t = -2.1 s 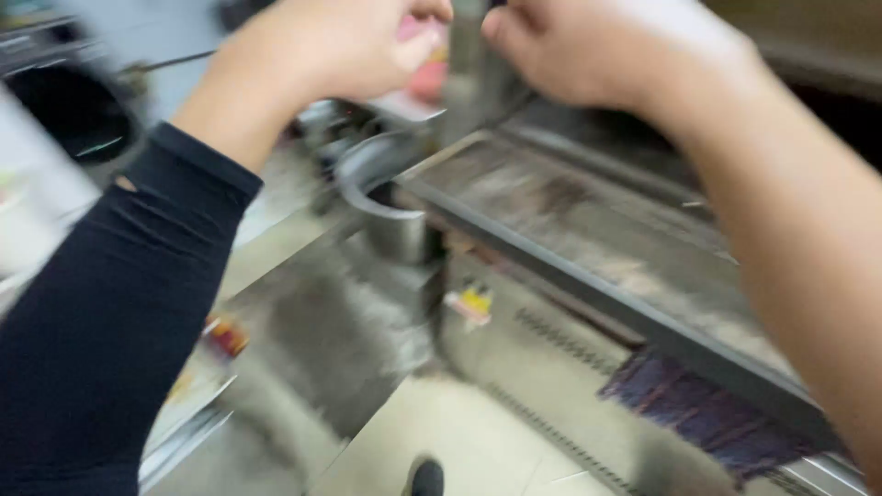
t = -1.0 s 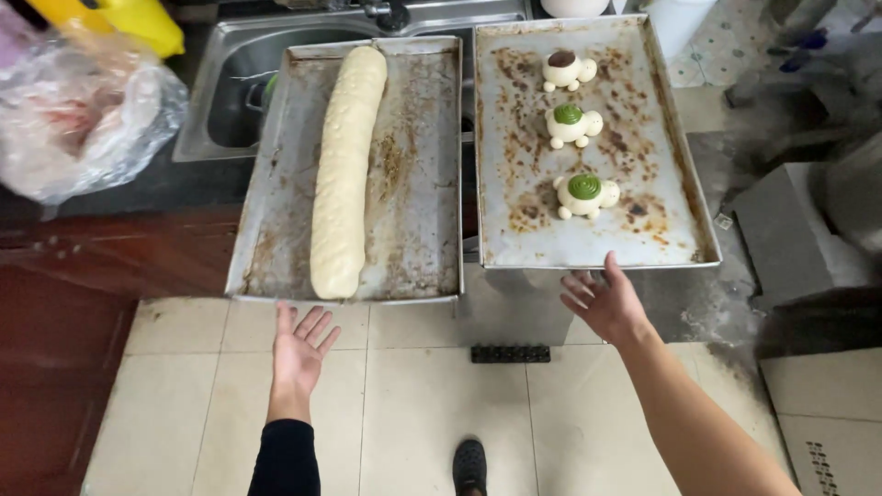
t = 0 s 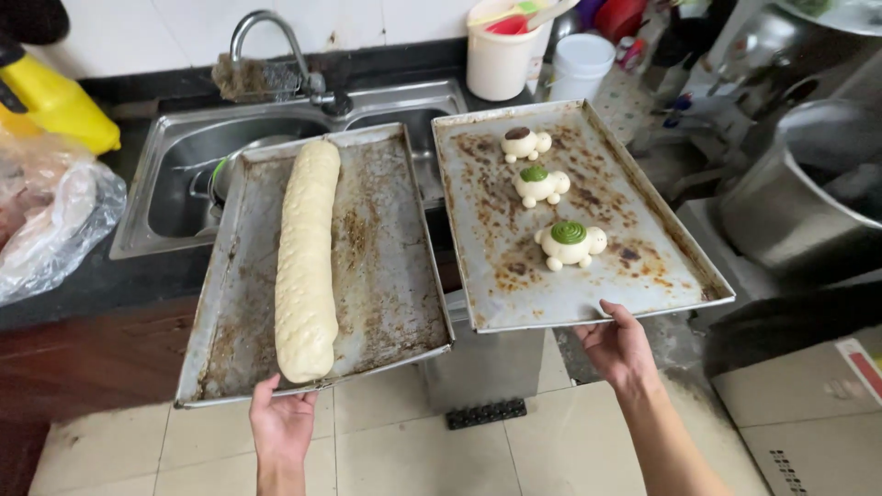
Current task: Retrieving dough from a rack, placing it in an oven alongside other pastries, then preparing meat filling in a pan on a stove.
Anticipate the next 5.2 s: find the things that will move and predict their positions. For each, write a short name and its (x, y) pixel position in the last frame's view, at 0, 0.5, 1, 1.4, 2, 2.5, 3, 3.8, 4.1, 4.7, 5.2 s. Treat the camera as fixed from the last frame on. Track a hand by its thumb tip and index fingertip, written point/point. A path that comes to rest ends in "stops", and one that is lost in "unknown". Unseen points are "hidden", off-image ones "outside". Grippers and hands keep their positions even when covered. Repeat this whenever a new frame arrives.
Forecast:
baking tray with long dough loaf: (320, 255) (366, 357) outside outside outside outside outside outside outside outside outside
baking tray with turtle-shaped buns: (562, 209) (773, 237) outside hidden hidden outside outside outside outside outside outside
left hand: (274, 374)/(288, 360) (279, 348)/(294, 342) (535, 401)/(538, 334) outside outside outside outside outside outside outside outside
right hand: (604, 301)/(595, 293) (852, 395)/(819, 365) outside unknown

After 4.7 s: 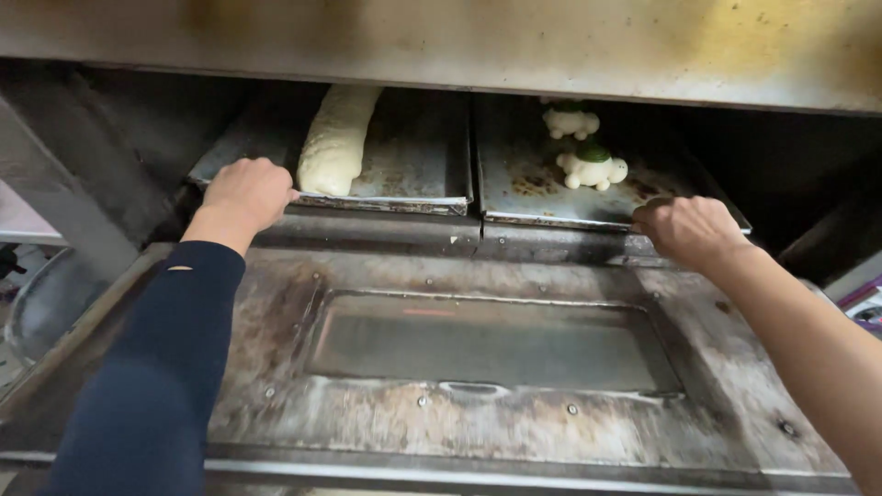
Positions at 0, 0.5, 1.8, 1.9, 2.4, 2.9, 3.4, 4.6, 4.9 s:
baking tray with long dough loaf: (356, 138) (361, 143) (360, 73) (360, 73) hidden hidden hidden hidden hidden
baking tray with turtle-shaped buns: (593, 154) (595, 151) (546, 97) (546, 97) hidden hidden hidden hidden hidden
steel oven door: (475, 351) (475, 351) (457, 220) (452, 215) (466, 159) (467, 169) (474, 159) stops
black oven temperature knob: (760, 148) (760, 148) (760, 148) (760, 148) (760, 148) (760, 148) (760, 148) (813, 179) (807, 170)
left hand: (298, 197)/(275, 194) (303, 200)/(278, 199) (381, 267)/(385, 272) (385, 254)/(387, 251) (404, 140)/(409, 146) (403, 119)/(408, 128) (405, 120)/(418, 143) (700, 173)/(694, 128) (680, 164)/(673, 120)
right hand: (642, 228)/(647, 226) (644, 212)/(650, 221) (517, 382)/(541, 383) (523, 365)/(541, 362) (545, 216)/(570, 151) (541, 184)/(567, 127) (562, 193)/(596, 124) (857, 184)/(854, 194) (839, 174)/(836, 187)

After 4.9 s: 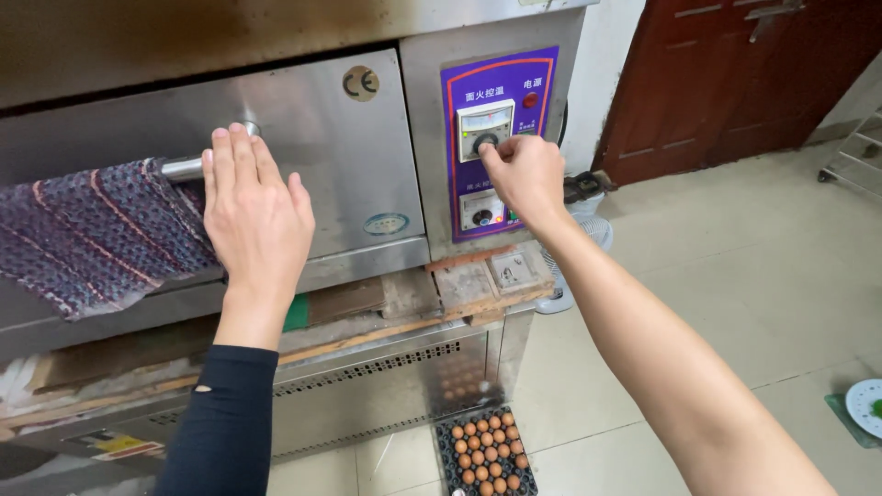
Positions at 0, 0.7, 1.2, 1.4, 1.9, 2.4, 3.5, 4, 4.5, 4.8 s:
black oven temperature knob: (485, 145) (461, 145) (460, 150) (460, 153) (469, 192) hidden hidden hidden hidden hidden
left hand: (294, 179)/(253, 137) (266, 182)/(226, 142) (260, 188)/(219, 148) (261, 193)/(221, 153) (583, 369)/(586, 300) outside unknown
right hand: (483, 145)/(497, 156) (460, 147)/(477, 155) (458, 153)/(476, 162) (463, 158)/(484, 171) (603, 268)/(526, 267) unknown

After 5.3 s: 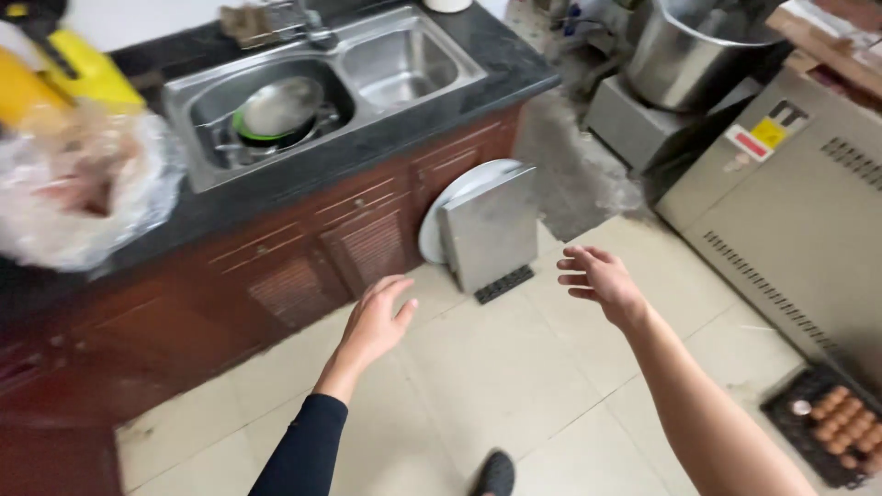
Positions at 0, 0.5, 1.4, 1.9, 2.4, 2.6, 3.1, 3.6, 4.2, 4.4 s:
square steel tray: (492, 230) (492, 230) (528, 251) (535, 259) (597, 205) (644, 188) (651, 119) (564, 111) (533, 109) (535, 110)
left hand: (414, 305)/(411, 285) (503, 236)/(494, 220) (505, 258)/(490, 237) (525, 278)/(519, 273) (561, 222)/(558, 216) (590, 186)/(590, 176) (559, 103)/(535, 50) (458, 114)/(452, 123) (436, 122)/(431, 130) (437, 127)/(427, 130)
right hand: (575, 249)/(564, 253) (611, 201)/(600, 207) (591, 234)/(582, 243) (599, 242)/(591, 252) (708, 215)/(674, 236) (750, 194)/(704, 210) (711, 184)/(705, 186) (612, 159)/(606, 166) (575, 164)/(565, 175) (575, 167)/(566, 177)

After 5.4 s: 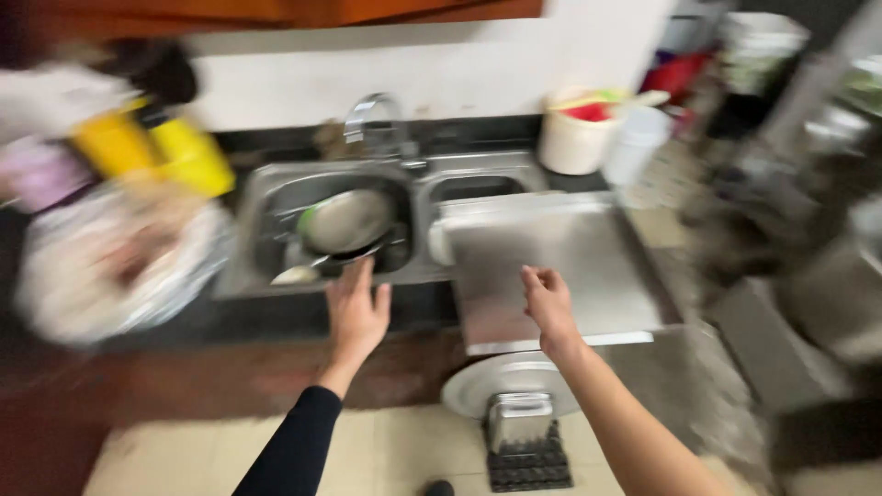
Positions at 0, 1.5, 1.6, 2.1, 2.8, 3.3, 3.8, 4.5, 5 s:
left hand: (381, 284)/(361, 258) outside outside outside outside outside outside outside outside
right hand: (530, 270)/(533, 273) outside outside outside outside outside outside outside outside

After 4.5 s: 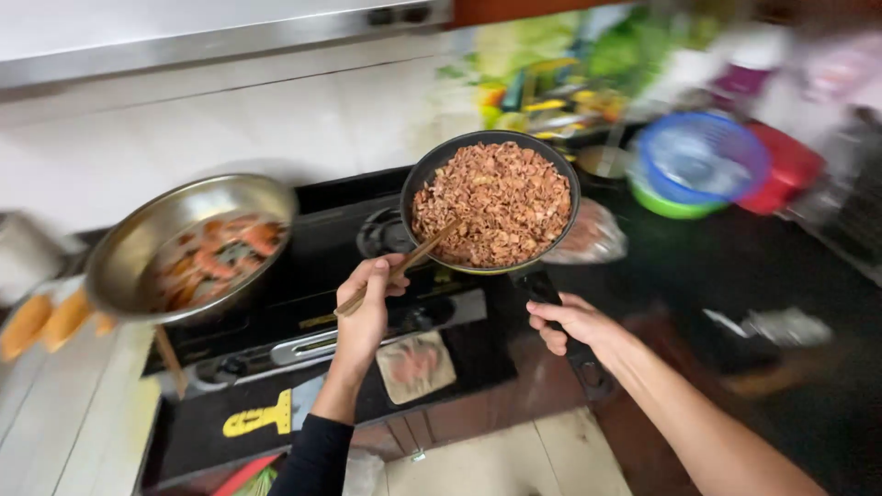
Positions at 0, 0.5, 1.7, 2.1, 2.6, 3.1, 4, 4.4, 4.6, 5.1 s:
wooden chopsticks: (400, 266) (661, 339) outside outside outside outside outside hidden hidden hidden
black frying pan: (491, 201) (749, 337) hidden hidden outside hidden hidden hidden hidden hidden
cooked minced meat: (492, 204) (782, 358) hidden hidden hidden hidden hidden hidden hidden hidden
left hand: (380, 260)/(401, 259) (641, 331)/(657, 331) outside outside outside outside outside unknown
right hand: (532, 307)/(540, 317) outside unknown

